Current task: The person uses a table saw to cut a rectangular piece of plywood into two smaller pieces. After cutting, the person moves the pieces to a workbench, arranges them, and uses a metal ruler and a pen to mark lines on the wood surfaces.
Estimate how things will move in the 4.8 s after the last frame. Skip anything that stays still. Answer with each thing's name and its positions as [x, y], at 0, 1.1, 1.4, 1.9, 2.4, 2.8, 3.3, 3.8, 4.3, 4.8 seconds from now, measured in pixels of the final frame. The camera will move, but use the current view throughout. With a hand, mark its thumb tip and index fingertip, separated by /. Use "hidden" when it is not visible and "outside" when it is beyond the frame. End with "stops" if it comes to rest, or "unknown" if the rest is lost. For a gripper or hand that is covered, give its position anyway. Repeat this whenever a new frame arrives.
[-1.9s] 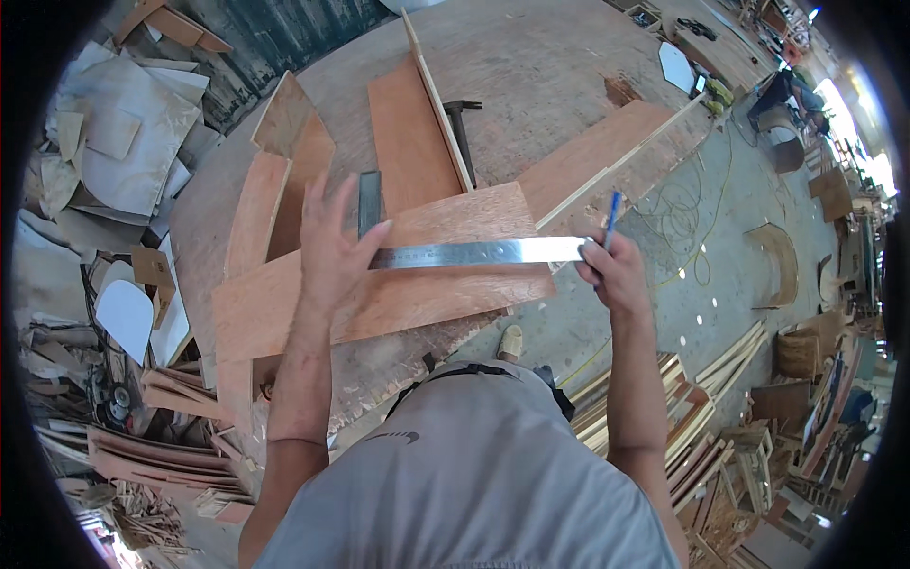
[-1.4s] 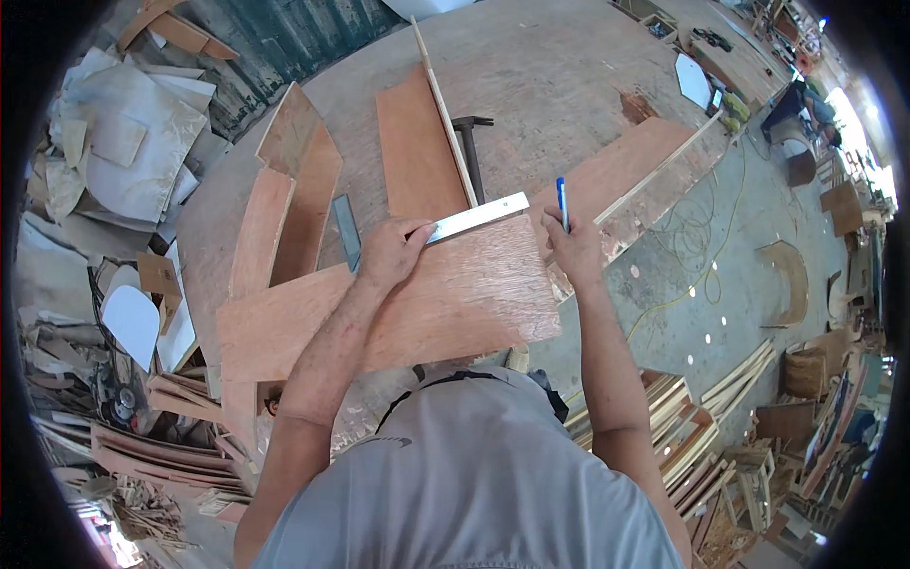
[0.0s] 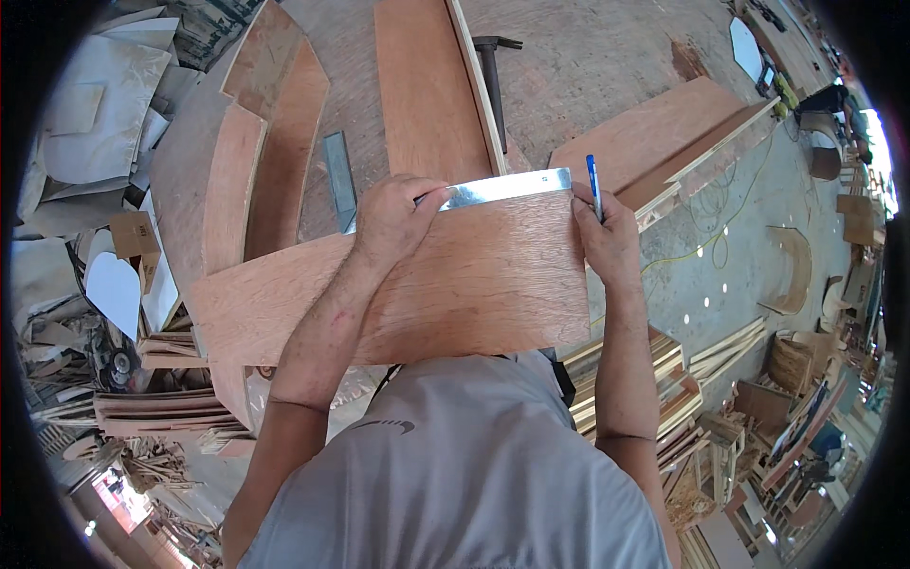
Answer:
steel try square with dark handle: [446, 196] [448, 196] [447, 196] [452, 197] [450, 198] [449, 198] [444, 188] [493, 276] [501, 251] [507, 247]
blue ballpoint pen: [594, 188] [597, 187] [618, 183] [572, 218] [571, 223] [571, 223] [601, 247] [570, 397] [537, 380] [544, 386]
left hand: [447, 192]/[442, 190] [446, 192]/[439, 188] [446, 193]/[438, 187] [450, 192]/[442, 190] [449, 192]/[443, 190] [448, 194]/[440, 190] [445, 186]/[439, 180] [457, 227]/[464, 186] [459, 174]/[455, 166] [461, 168]/[452, 162]
right hand: [579, 203]/[577, 192] [581, 202]/[574, 191] [601, 193]/[596, 185] [541, 201]/[542, 196] [534, 211]/[538, 200] [534, 210]/[536, 199] [564, 222]/[577, 193] [551, 370]/[551, 362] [519, 358]/[527, 337] [525, 365]/[529, 347]

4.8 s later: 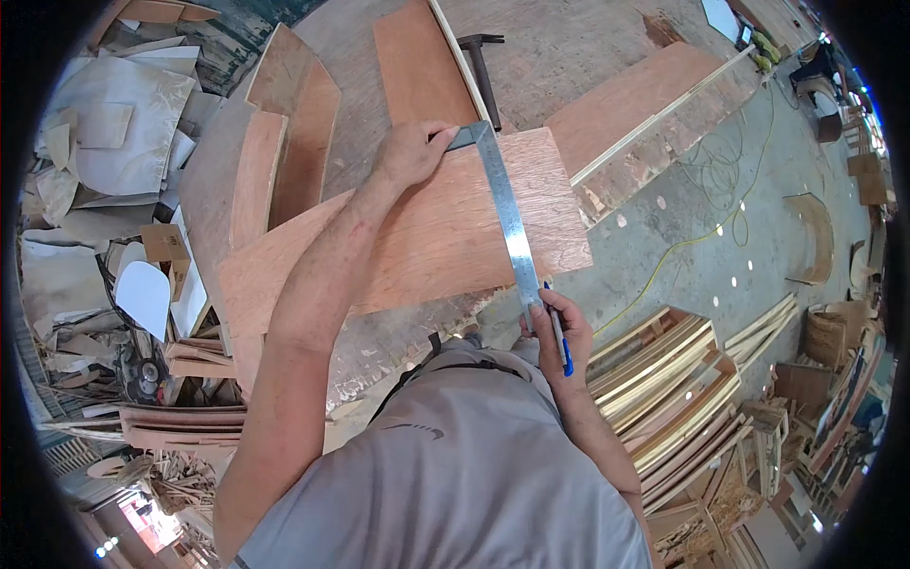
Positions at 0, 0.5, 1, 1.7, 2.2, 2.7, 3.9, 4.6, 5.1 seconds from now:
steel try square with dark handle: [503, 193] [503, 194] [505, 199] [502, 200] [502, 199] [500, 200] [506, 203] [506, 204] [475, 213]
blue ballpoint pen: [559, 331] [564, 330] [564, 331] [563, 331] [566, 331] [608, 330] [552, 176] [613, 330] [591, 357]
left hand: [454, 131]/[449, 131] [467, 143]/[456, 134] [468, 146]/[452, 138] [469, 149]/[451, 137] [470, 148]/[452, 136] [466, 148]/[447, 138] [472, 146]/[450, 133] [469, 147]/[449, 137] [412, 178]/[401, 170]
right hand: [536, 309]/[539, 293] [537, 310]/[539, 294] [537, 314]/[541, 299] [535, 314]/[538, 300] [538, 314]/[540, 299] [581, 298]/[581, 279] [524, 179]/[527, 177] [587, 312]/[586, 305] [551, 335]/[553, 321]

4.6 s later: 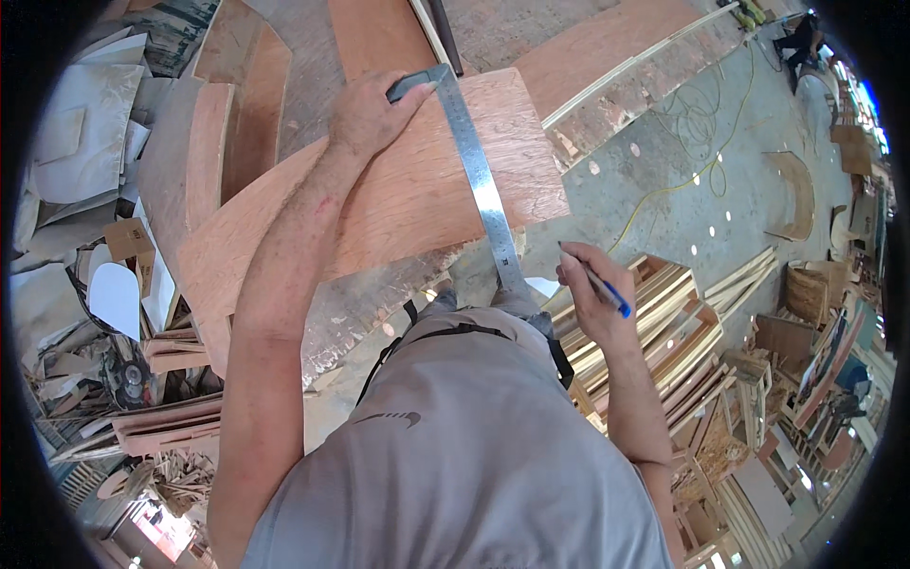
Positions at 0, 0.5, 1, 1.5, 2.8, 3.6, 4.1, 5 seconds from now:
steel try square with dark handle: [471, 149] [436, 158] [373, 246] [485, 219] [498, 203] [491, 196] stops
blue ballpoint pen: [596, 280] [573, 309] [666, 257] [507, 299] [513, 293] [480, 277] [480, 276] [503, 288]
left hand: [428, 91]/[406, 83] [364, 126]/[353, 120] [255, 333]/[310, 287] [459, 327]/[459, 295] [504, 120]/[500, 76] [490, 127]/[498, 83] [490, 126]/[494, 81] [493, 172]/[493, 75]
right hand: [566, 260]/[564, 254] [529, 287]/[530, 272] [673, 220]/[651, 205] [480, 276]/[470, 273] [478, 281]/[495, 261] [464, 280]/[480, 253] [465, 282]/[477, 253] [485, 289]/[498, 263]

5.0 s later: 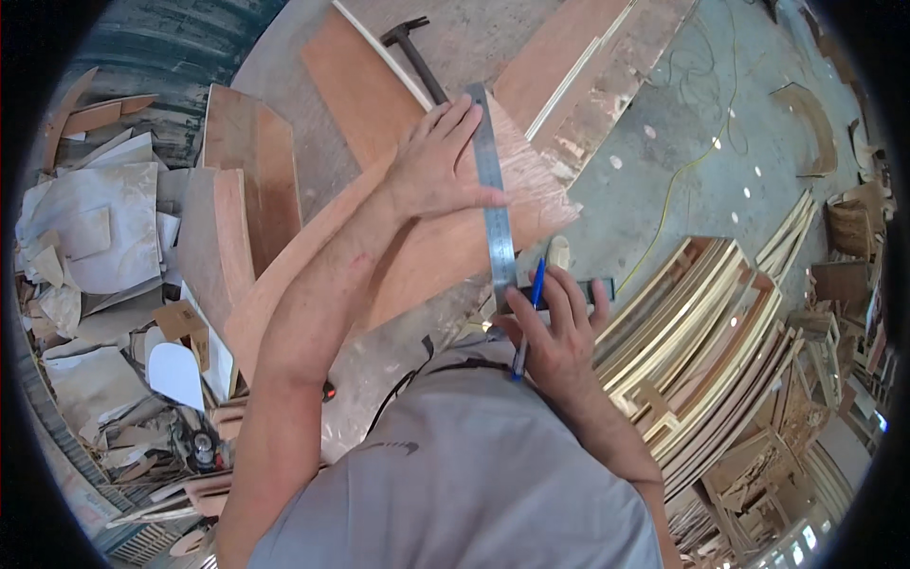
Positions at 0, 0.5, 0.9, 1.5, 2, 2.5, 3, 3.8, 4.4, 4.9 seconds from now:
blue ballpoint pen: [529, 319] [558, 316] stops
right hand: [512, 323]/[518, 295] [536, 323]/[541, 297] stops

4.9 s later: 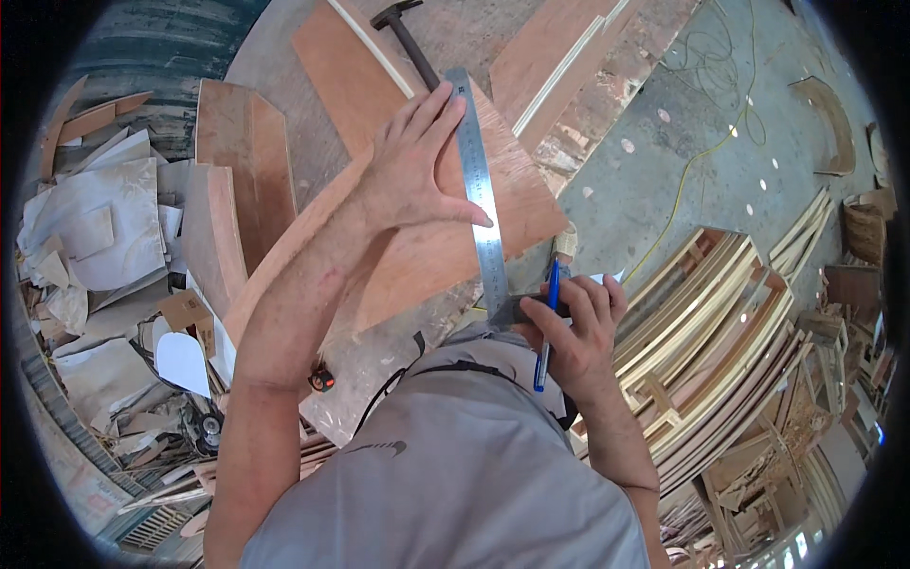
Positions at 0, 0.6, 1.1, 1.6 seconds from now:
blue ballpoint pen: [547, 324] [552, 323] [579, 115] [536, 73]
right hand: [529, 330]/[531, 304] [529, 330]/[535, 298] [539, 104]/[536, 100] [497, 70]/[503, 73]

